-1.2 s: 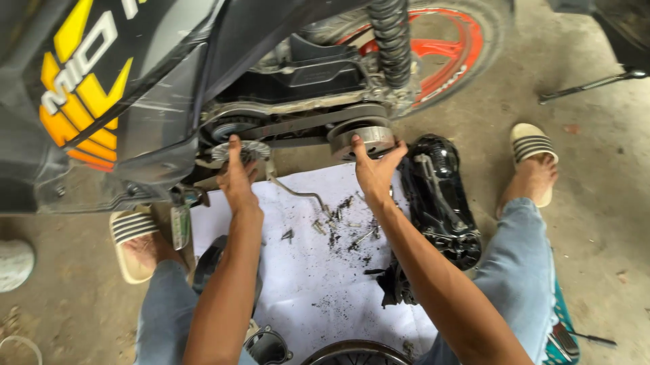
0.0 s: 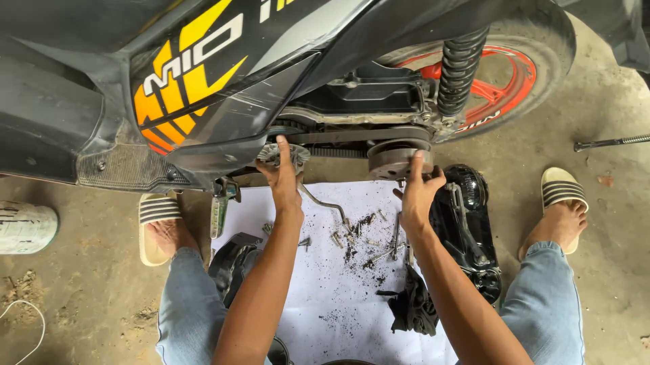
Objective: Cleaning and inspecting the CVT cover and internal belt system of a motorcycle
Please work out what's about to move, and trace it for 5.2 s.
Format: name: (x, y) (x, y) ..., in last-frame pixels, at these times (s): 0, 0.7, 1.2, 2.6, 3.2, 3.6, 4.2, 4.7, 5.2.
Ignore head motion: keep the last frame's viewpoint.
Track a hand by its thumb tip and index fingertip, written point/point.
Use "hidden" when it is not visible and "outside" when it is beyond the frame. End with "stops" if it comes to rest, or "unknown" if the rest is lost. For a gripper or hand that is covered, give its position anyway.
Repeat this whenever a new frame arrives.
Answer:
left hand: (283, 137)/(260, 162) (259, 135)/(282, 160) (273, 134)/(280, 150) (270, 133)/(270, 163) (265, 136)/(268, 164) (268, 137)/(263, 165) (289, 135)/(267, 151) (284, 129)/(281, 153) (287, 135)/(263, 154)
right hand: (417, 152)/(434, 172) (384, 154)/(432, 163) (363, 172)/(430, 152) (416, 149)/(407, 160) (363, 172)/(428, 153) (364, 177)/(405, 159) (379, 157)/(431, 161) (415, 147)/(403, 168) (363, 169)/(431, 157)

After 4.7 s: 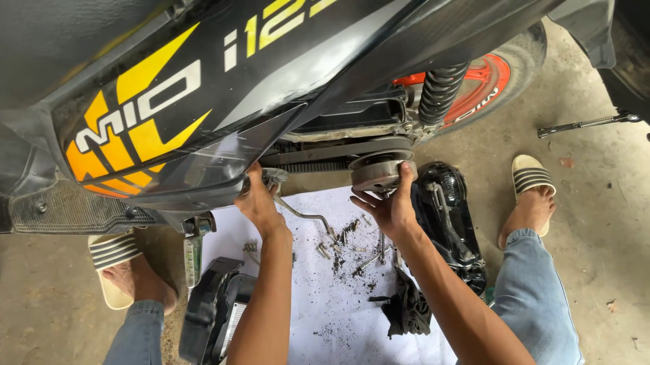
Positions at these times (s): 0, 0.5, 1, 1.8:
finned metal drive pulley: (264, 177) (258, 179) (253, 180) (237, 189)
black toothed drive belt: (325, 152) (326, 153) (327, 157) (318, 164)
left hand: (254, 153)/(253, 174) (258, 157)/(233, 176) (232, 162)/(216, 178) (229, 166)/(210, 186)
right hand: (404, 159)/(390, 174) (349, 185)/(421, 165) (356, 181)/(416, 171) (360, 180)/(415, 172)

